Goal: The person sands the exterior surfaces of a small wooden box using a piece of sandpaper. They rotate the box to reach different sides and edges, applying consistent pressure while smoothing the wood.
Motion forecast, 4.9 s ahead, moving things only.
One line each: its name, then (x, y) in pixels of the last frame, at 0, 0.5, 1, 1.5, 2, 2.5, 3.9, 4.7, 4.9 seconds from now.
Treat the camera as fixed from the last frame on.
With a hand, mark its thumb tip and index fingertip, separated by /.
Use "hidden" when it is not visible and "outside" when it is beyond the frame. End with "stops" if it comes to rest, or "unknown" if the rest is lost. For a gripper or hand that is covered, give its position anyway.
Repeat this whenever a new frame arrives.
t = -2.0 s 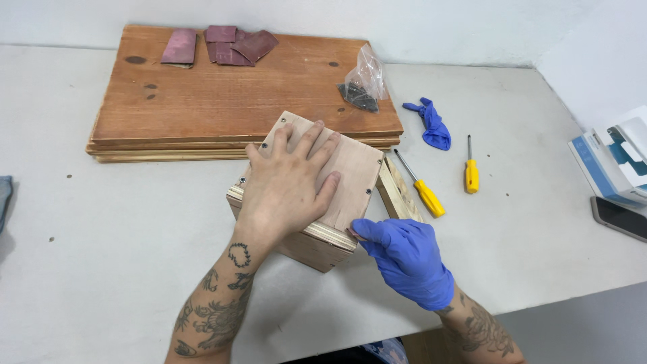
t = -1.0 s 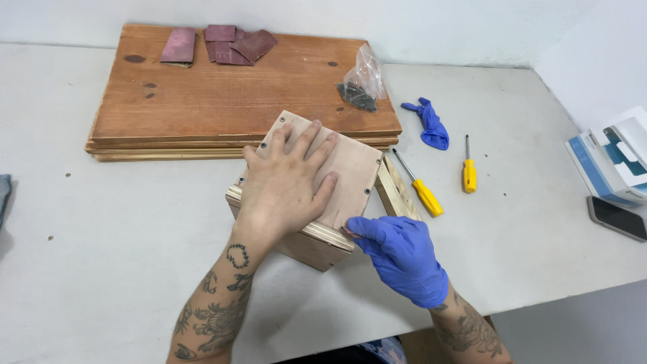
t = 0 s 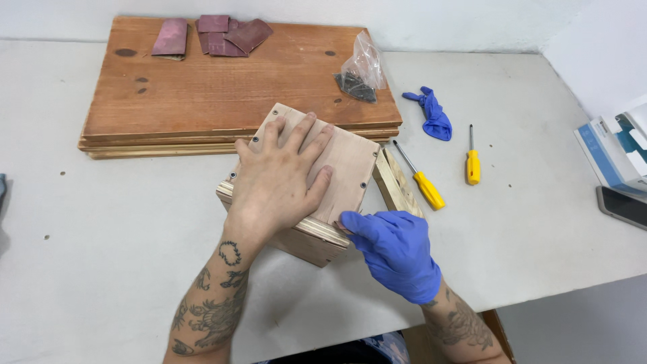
folded maroon sandpaper strip: (345, 230) (344, 233) (356, 233) (377, 250) (364, 241) (368, 252) (367, 246) (370, 222) (369, 242)
right hand: (353, 230)/(345, 216) (362, 230)/(344, 218) (369, 227)/(355, 217) (369, 218)/(366, 213) (359, 197)/(361, 199) (354, 210)/(354, 212) (360, 210)/(362, 208) (362, 184)/(367, 184) (361, 210)/(360, 204)

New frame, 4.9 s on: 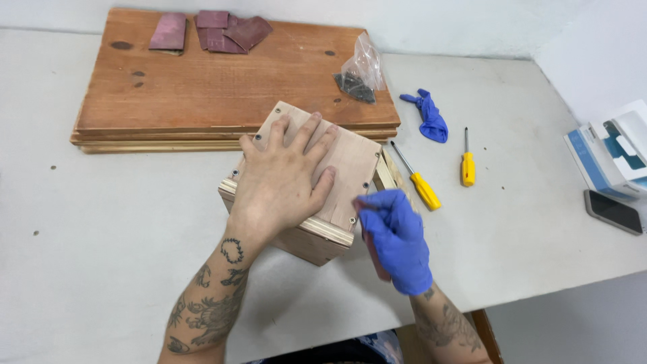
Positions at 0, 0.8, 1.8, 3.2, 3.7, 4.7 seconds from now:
folded maroon sandpaper strip: (371, 242) (370, 219) (356, 221) hidden (430, 247) (423, 249)
left hand: (335, 170)/(333, 127) (333, 172)/(332, 130) (333, 172)/(331, 131) (327, 173)/(330, 136) (332, 169)/(328, 126) (338, 126)/(311, 141)
right hand: (363, 209)/(363, 203) (369, 188)/(368, 182) (357, 220)/(359, 207) (349, 236)/(333, 220) (432, 253)/(426, 237) (423, 262)/(427, 231)

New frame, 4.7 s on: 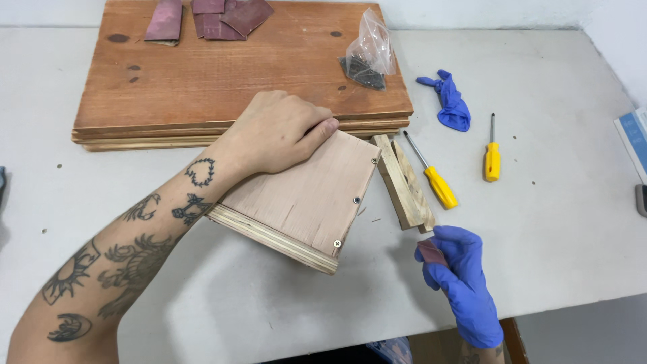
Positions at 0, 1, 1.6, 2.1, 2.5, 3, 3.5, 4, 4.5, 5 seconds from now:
small plywood box: (295, 187) (300, 189) (302, 187) (308, 191) (310, 192) (308, 189) stops
folded maroon sandpaper strip: (433, 254) (342, 241) (360, 246) (352, 248) (399, 220) (403, 211) (379, 228) (380, 233) (378, 270) (373, 255)
left hand: (333, 121)/(304, 138) (338, 114)/(317, 136) (340, 113)/(316, 135) (350, 117)/(326, 137) (348, 119)/(328, 141) (348, 118)/(328, 141) (350, 119)/(326, 137) (350, 119)/(324, 138) (349, 116)/(327, 136) (348, 117)/(320, 139)
right hand: (432, 268)/(439, 234) (355, 245)/(350, 234) (398, 253)/(366, 231) (393, 243)/(359, 230) (386, 261)/(376, 230) (416, 220)/(402, 199) (390, 240)/(378, 214) (379, 228)/(375, 201) (381, 240)/(349, 187) (374, 216)/(356, 172)

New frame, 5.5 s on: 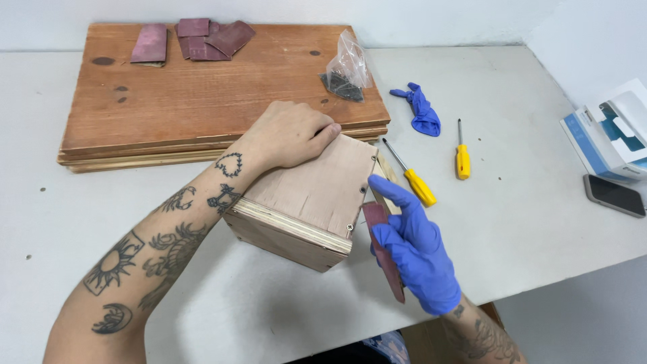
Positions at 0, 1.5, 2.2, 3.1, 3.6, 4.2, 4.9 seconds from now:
folded maroon sandpaper strip: (384, 252) (363, 230) (372, 200) (356, 248) (353, 245) (367, 247) (388, 263)
left hand: (337, 124)/(313, 147) (335, 127)/(311, 146) (336, 126)/(317, 145) (337, 125)/(316, 143) (337, 125)/(313, 143) (338, 124)/(315, 142) (323, 126)/(302, 133)
right hand: (379, 228)/(377, 181) (365, 229)/(364, 221) (368, 224)/(358, 217) (364, 230)/(360, 230) (364, 225)/(363, 217) (366, 220)/(372, 197) (379, 229)/(355, 188)

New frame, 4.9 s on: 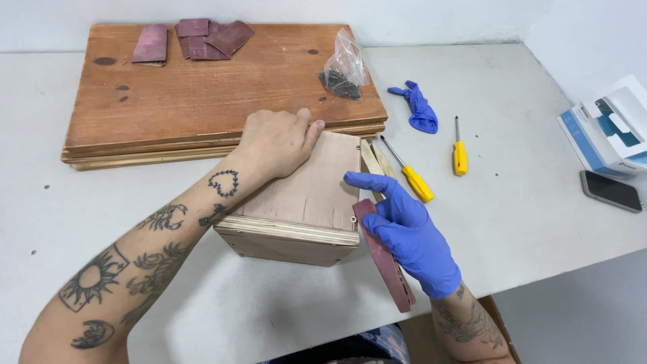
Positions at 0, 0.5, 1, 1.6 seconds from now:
folded maroon sandpaper strip: (383, 255) (374, 251) (374, 244) (415, 234)
left hand: (320, 123)/(299, 130) (321, 124)/(299, 136) (322, 124)/(302, 137) (321, 128)/(304, 148)
right hand: (375, 222)/(350, 182) (358, 214)/(343, 176) (362, 205)/(351, 168) (409, 199)/(405, 164)

